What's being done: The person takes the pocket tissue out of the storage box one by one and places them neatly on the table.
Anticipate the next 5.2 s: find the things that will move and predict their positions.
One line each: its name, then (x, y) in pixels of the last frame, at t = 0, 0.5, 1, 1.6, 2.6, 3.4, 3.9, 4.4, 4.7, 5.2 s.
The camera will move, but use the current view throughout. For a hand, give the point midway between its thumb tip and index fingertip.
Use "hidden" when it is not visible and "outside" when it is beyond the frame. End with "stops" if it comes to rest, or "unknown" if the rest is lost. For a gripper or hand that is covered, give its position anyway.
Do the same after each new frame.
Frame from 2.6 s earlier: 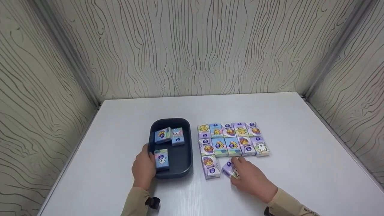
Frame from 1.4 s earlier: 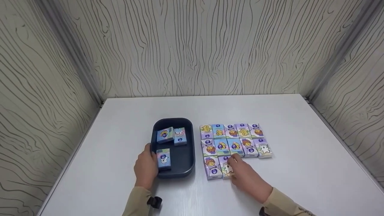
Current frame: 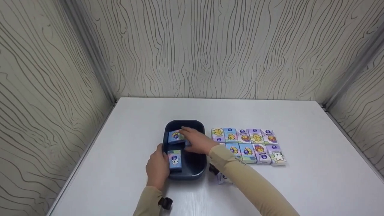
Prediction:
blue tissue pack with yellow cartoon character: (176, 136) (177, 137) (178, 143) (179, 145) (228, 151) (262, 179) (256, 174) (254, 173) (254, 172) (256, 175)
right hand: (187, 145) (185, 146) (187, 151) (188, 153) (233, 160) (266, 190) (259, 184) (255, 181) (254, 179) (228, 157)

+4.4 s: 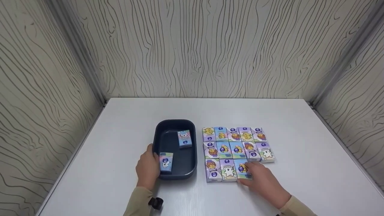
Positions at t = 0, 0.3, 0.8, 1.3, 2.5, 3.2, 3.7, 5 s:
blue tissue pack with pink and white cartoon character: (185, 139) (185, 139) (185, 139) (184, 140) (182, 147) (189, 147) (236, 155) (260, 174)
right hand: (245, 178) (244, 176) (218, 155) (187, 145) (185, 152) (191, 151) (234, 160) (261, 181)

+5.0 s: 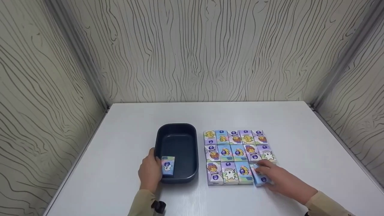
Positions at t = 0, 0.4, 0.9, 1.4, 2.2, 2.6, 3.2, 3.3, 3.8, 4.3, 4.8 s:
blue pastel tissue pack with white cartoon character: (168, 166) (168, 166) (168, 166) (168, 166) (166, 167) (166, 166) (173, 154) (177, 151) (214, 147) (262, 162) (282, 178)
right hand: (262, 184) (262, 183) (224, 165) (180, 166) (172, 170) (173, 172) (179, 161) (182, 157) (218, 154) (266, 169) (285, 185)

